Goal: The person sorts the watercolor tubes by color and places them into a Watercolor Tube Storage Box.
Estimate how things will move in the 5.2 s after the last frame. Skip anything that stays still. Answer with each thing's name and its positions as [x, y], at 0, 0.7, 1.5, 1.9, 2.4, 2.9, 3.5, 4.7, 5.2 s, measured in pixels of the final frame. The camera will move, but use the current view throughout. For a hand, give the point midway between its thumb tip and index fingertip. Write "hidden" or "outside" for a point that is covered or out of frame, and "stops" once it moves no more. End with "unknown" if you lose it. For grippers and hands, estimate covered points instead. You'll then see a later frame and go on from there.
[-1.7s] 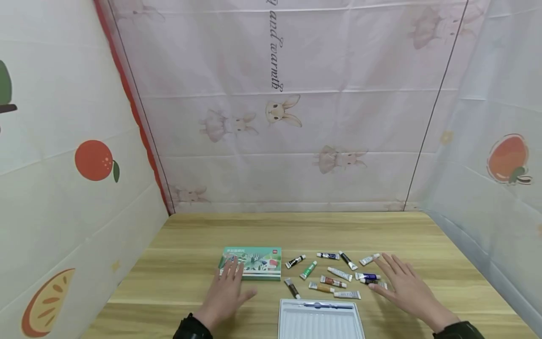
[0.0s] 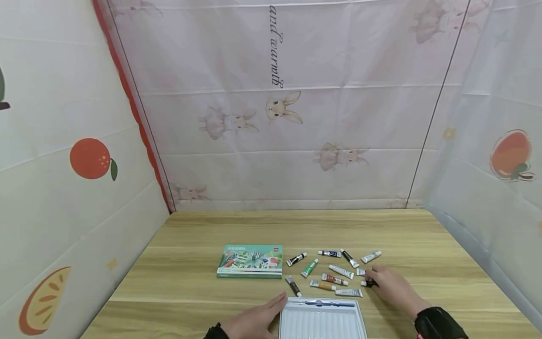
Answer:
dark green paint tube: [370, 283] [362, 290] [347, 308] [343, 319] [346, 325] [352, 333] [356, 334] [354, 328] [354, 328]
right hand: [364, 283] [354, 292] [340, 309] [336, 324] [338, 327] [344, 335] [346, 338] [342, 253] [342, 255]

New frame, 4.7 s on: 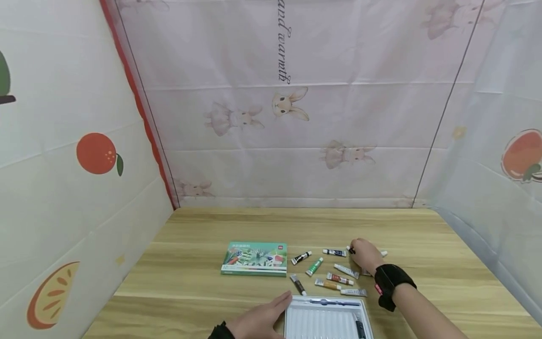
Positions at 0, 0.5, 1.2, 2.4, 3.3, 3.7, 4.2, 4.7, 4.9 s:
dark olive paint tube: [352, 251] [352, 254] [345, 273] [343, 317] [351, 327] [355, 332] [355, 331] [352, 327] [352, 327]
right hand: [347, 253] [348, 255] [339, 275] [334, 321] [342, 330] [348, 335] [345, 333] [309, 270] [301, 263]

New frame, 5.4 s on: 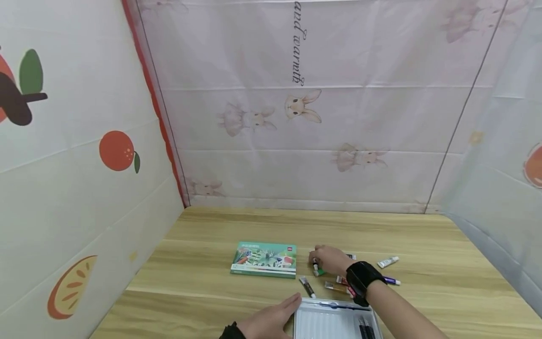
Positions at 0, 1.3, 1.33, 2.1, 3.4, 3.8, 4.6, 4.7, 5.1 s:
black paint tube: [315, 264] [318, 263] [318, 264] [333, 301] [355, 336] [358, 334] [357, 328] stops
right hand: [310, 261] [311, 266] [312, 267] [326, 302] [348, 336] outside [387, 283] [386, 282] [378, 287]

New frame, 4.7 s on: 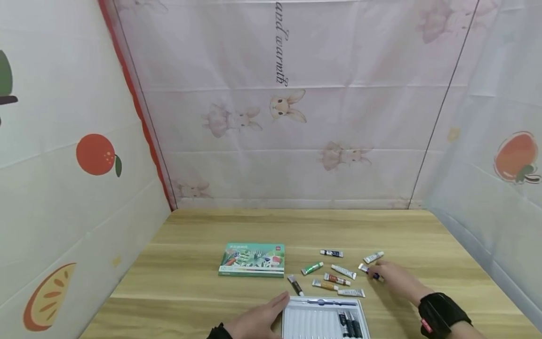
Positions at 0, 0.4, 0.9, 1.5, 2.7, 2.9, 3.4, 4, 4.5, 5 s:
blue-violet paint tube: [370, 272] [371, 278] [372, 279] [365, 283] [332, 330] [335, 332] [338, 330] [337, 325] stops
right hand: [371, 277] [363, 282] [363, 281] [357, 284] [324, 334] [326, 334] [331, 335] [320, 292] [308, 272] [304, 271]

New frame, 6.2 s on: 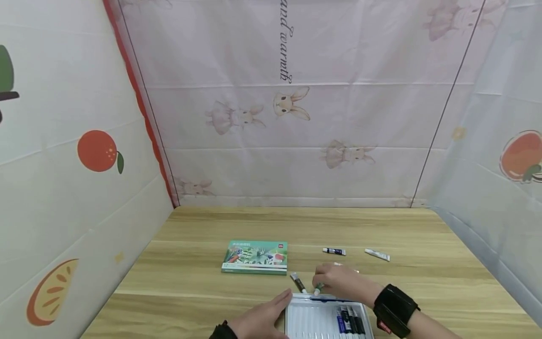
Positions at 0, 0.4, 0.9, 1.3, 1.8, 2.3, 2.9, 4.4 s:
bright green paint tube: [318, 287] [325, 304] [329, 326] [334, 328] [335, 326] [335, 320] stops
right hand: [314, 290] [319, 307] [322, 330] [326, 329] [329, 330] [326, 286] [316, 278] [311, 285]

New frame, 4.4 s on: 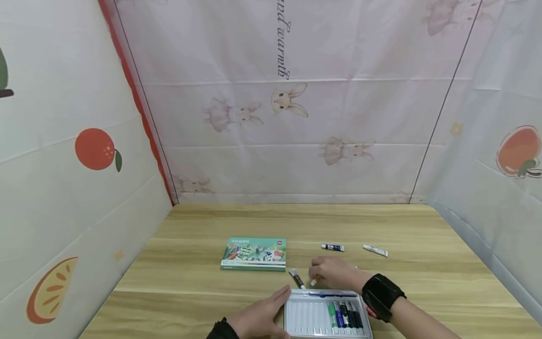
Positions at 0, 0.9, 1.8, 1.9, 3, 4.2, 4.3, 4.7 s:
yellow ochre paint tube: [317, 278] [317, 304] [328, 323] [328, 323] [327, 318] stops
reddish-brown paint tube: [339, 273] [339, 273] [339, 273] [339, 273] [330, 275] [320, 275] [320, 277] [315, 291]
right hand: [310, 281] [312, 309] [321, 325] [321, 325] [326, 274] [314, 277] [313, 280] [308, 293]

